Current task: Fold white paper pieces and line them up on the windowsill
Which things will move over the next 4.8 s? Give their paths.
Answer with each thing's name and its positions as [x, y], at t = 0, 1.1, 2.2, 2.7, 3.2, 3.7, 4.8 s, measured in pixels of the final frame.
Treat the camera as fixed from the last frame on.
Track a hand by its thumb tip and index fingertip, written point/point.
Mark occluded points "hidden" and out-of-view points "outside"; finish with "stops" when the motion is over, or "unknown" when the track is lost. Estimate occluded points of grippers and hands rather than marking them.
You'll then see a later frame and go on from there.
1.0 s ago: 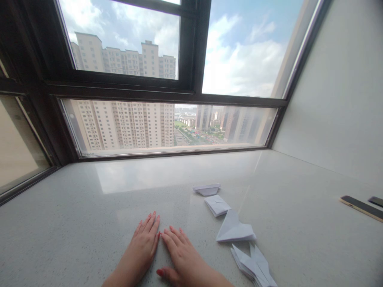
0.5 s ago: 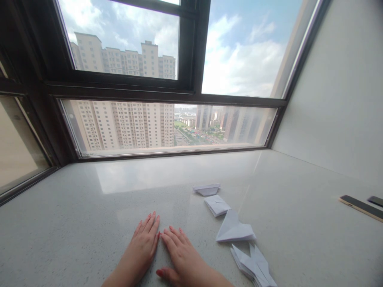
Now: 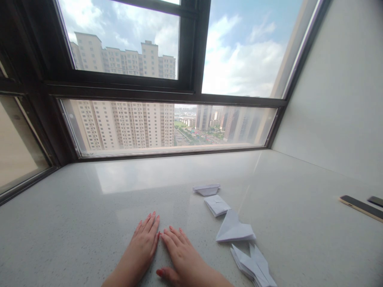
white folded paper boat: [206, 190] [206, 190] [203, 193] [163, 206] [142, 216] [117, 220] [121, 204]
white folded paper boat: hidden hidden hidden [198, 191] [193, 193] [160, 195] [134, 199]
white folded paper boat: hidden hidden hidden [214, 190] [214, 190] [189, 199] [162, 208]
square folded white paper: [217, 205] [217, 205] [215, 210] [169, 225] [157, 228] [137, 219] [111, 221]
triangular white paper plane: [233, 229] [233, 229] [233, 229] [233, 229] [233, 229] [233, 229] [215, 232]
pointed white origami piece: [244, 261] [244, 261] [244, 261] [244, 261] [244, 261] hidden [229, 260]
white origami animal figure: [262, 267] [262, 267] [262, 267] [262, 267] [262, 267] [262, 267] [241, 263]
left hand: [156, 236]/[160, 220] [156, 236]/[160, 220] [158, 234]/[161, 220] [157, 229]/[163, 210] [162, 235]/[165, 219] [138, 225]/[139, 205] [143, 221]/[149, 206]
right hand: [157, 277]/[159, 237] [157, 277]/[159, 237] [205, 199]/[207, 188] [161, 215]/[166, 200] [193, 189]/[194, 183] [166, 203]/[169, 196] [245, 271]/[224, 224]

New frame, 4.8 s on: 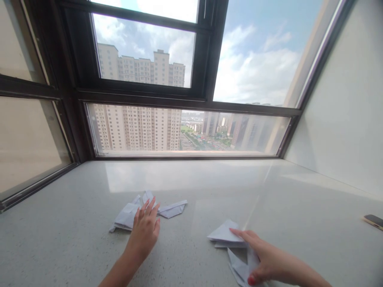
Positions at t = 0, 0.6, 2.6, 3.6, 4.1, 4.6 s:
white folded paper boat: [135, 202] hidden [112, 213] [114, 211] stops
white folded paper boat: [148, 197] [146, 198] [138, 194] stops
white folded paper boat: [173, 210] [173, 210] [173, 210] [153, 203] [147, 204] [147, 204]
triangular white paper plane: [227, 234] [164, 224] [132, 215] [122, 226] [117, 228] [117, 228]
pointed white origami piece: [239, 267] [165, 254] [141, 240] hidden hidden hidden
white origami animal figure: [254, 263] [118, 256] [122, 257] [98, 264] stops
left hand: [154, 220]/[160, 205] [163, 218]/[165, 208] [143, 212]/[138, 202] [167, 228]/[168, 213] [168, 235]/[168, 220] [146, 254]/[156, 228]
right hand: [255, 280]/[234, 231] [173, 236]/[165, 213] [188, 237]/[179, 232] stops

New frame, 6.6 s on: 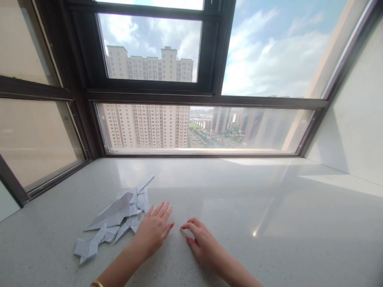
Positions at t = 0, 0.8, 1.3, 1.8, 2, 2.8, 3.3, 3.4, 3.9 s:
left hand: [173, 224]/[173, 210] [180, 241]/[178, 222] stops
right hand: [191, 240]/[180, 232] [186, 237]/[187, 217] [186, 237]/[186, 219] unknown

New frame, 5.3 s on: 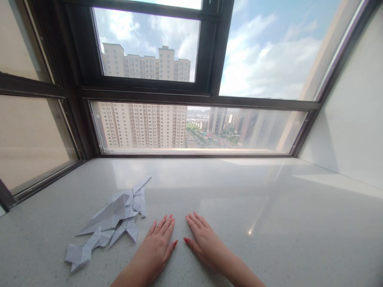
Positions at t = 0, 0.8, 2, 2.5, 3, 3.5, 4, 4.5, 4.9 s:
white folded paper boat: [141, 187] [141, 187] [141, 187] [141, 187] [141, 187] [147, 182] [163, 194] [170, 204] [181, 207]
white folded paper boat: [140, 204] [140, 204] [140, 204] [143, 201] [175, 207] [184, 222] [187, 216] [182, 222] [184, 221]

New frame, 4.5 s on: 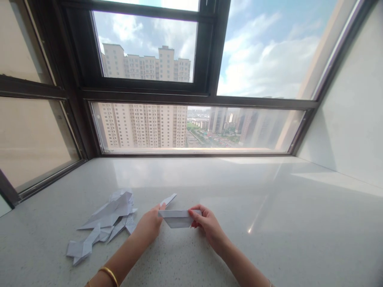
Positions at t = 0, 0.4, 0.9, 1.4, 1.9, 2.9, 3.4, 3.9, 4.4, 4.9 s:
white folded paper boat: [168, 201] [178, 203] [176, 225] [172, 225] [169, 223] [173, 223] [172, 221] [176, 222] [176, 221] [181, 215]
left hand: [159, 220]/[168, 209] [168, 220]/[173, 211] [174, 229]/[176, 213] [175, 224]/[174, 210] [174, 219]/[180, 212] [175, 219]/[180, 212] [174, 216]/[179, 209] [176, 218]/[181, 212] [176, 216]/[180, 212] [169, 211]/[172, 205]
right hand: [190, 211]/[190, 215] [191, 211]/[191, 208] [193, 210]/[191, 206] [195, 207]/[193, 207] [193, 208]/[191, 208] [189, 213]/[187, 213] [191, 213]/[196, 198] [190, 215]/[186, 216] [189, 216]/[185, 212] [191, 212]/[190, 216]

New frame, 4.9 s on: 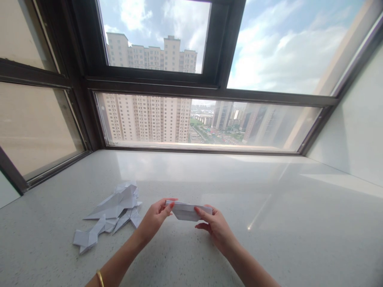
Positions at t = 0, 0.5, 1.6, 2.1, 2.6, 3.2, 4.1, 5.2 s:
white folded paper boat: hidden hidden [106, 203] [106, 201] [105, 199] [106, 189] [189, 214] [186, 214]
triangular white paper plane: [114, 204] hidden [112, 182] [133, 212] stops
right hand: [197, 208]/[196, 212] [197, 209]/[197, 213] [197, 209]/[197, 213] [197, 209]/[196, 213] [197, 209]/[197, 214] [197, 209]/[197, 213] [200, 218]/[197, 215] [205, 199]/[196, 211]

